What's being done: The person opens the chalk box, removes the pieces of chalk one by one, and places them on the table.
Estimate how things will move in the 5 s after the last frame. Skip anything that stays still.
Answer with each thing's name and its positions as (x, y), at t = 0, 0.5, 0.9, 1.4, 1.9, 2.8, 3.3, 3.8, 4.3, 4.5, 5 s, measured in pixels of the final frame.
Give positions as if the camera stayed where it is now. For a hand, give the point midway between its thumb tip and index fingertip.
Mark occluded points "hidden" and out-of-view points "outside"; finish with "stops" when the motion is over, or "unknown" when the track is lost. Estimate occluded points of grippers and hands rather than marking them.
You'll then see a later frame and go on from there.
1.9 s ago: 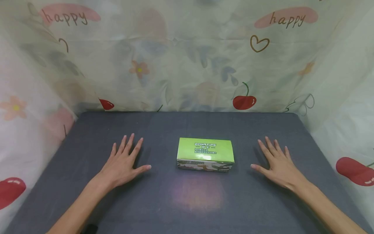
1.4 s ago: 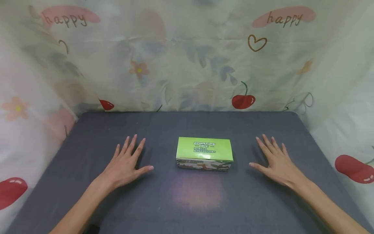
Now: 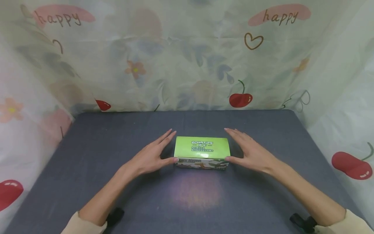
right hand: (224, 143) (216, 145) (216, 148) (216, 148) (216, 147) (217, 144) (223, 138) (230, 137) (231, 133) (230, 131) (227, 132)

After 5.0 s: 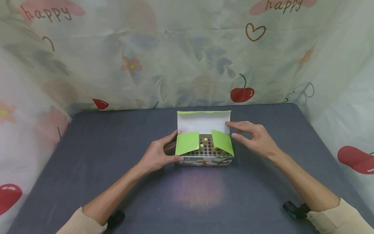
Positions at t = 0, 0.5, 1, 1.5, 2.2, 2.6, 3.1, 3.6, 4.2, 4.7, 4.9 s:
left hand: (181, 143) (182, 143) (185, 141) (185, 141) (186, 141) (185, 138) (182, 134) (181, 134) (176, 133) (171, 135) (169, 136)
right hand: (228, 130) (225, 134) (225, 138) unknown

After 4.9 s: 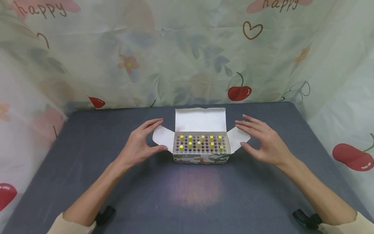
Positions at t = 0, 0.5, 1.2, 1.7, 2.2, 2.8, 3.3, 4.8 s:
left hand: (167, 135) (166, 139) (169, 142) (172, 144) (174, 142) (180, 140) stops
right hand: (236, 134) (238, 137) (237, 144) (234, 145) (232, 140) (222, 138) (218, 139) (216, 135)

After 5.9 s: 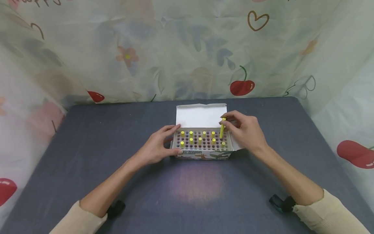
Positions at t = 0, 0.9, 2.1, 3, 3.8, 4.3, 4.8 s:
yellow chalk stick: (222, 129) (206, 145) (190, 179) (189, 186) stops
right hand: (221, 122) (206, 134) (189, 166) (187, 172) (188, 171) (193, 167) (202, 154)

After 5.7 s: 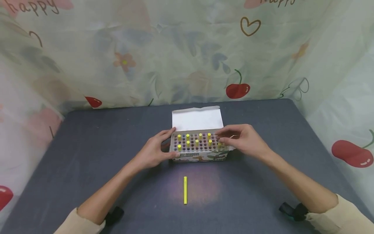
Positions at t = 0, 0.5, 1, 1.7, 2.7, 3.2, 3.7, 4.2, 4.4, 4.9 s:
yellow chalk stick: (220, 146) (220, 146) (220, 146) (219, 146) (218, 141) (219, 139) (218, 141) (211, 151) (208, 156) (201, 169)
right hand: (217, 138) (220, 140) (218, 145) (215, 145) (216, 139) (217, 133) (216, 134) (209, 141) (206, 146) (199, 157)

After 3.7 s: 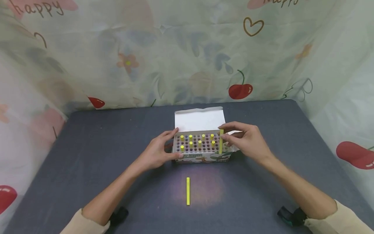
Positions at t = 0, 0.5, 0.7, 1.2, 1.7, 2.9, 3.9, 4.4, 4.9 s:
yellow chalk stick: (221, 142) (214, 152) (211, 157) (204, 170) (201, 177) (195, 189) (192, 191) stops
right hand: (219, 134) (212, 142) (209, 146) (202, 158) (198, 165) (194, 174) (194, 174) (198, 168) (204, 158)

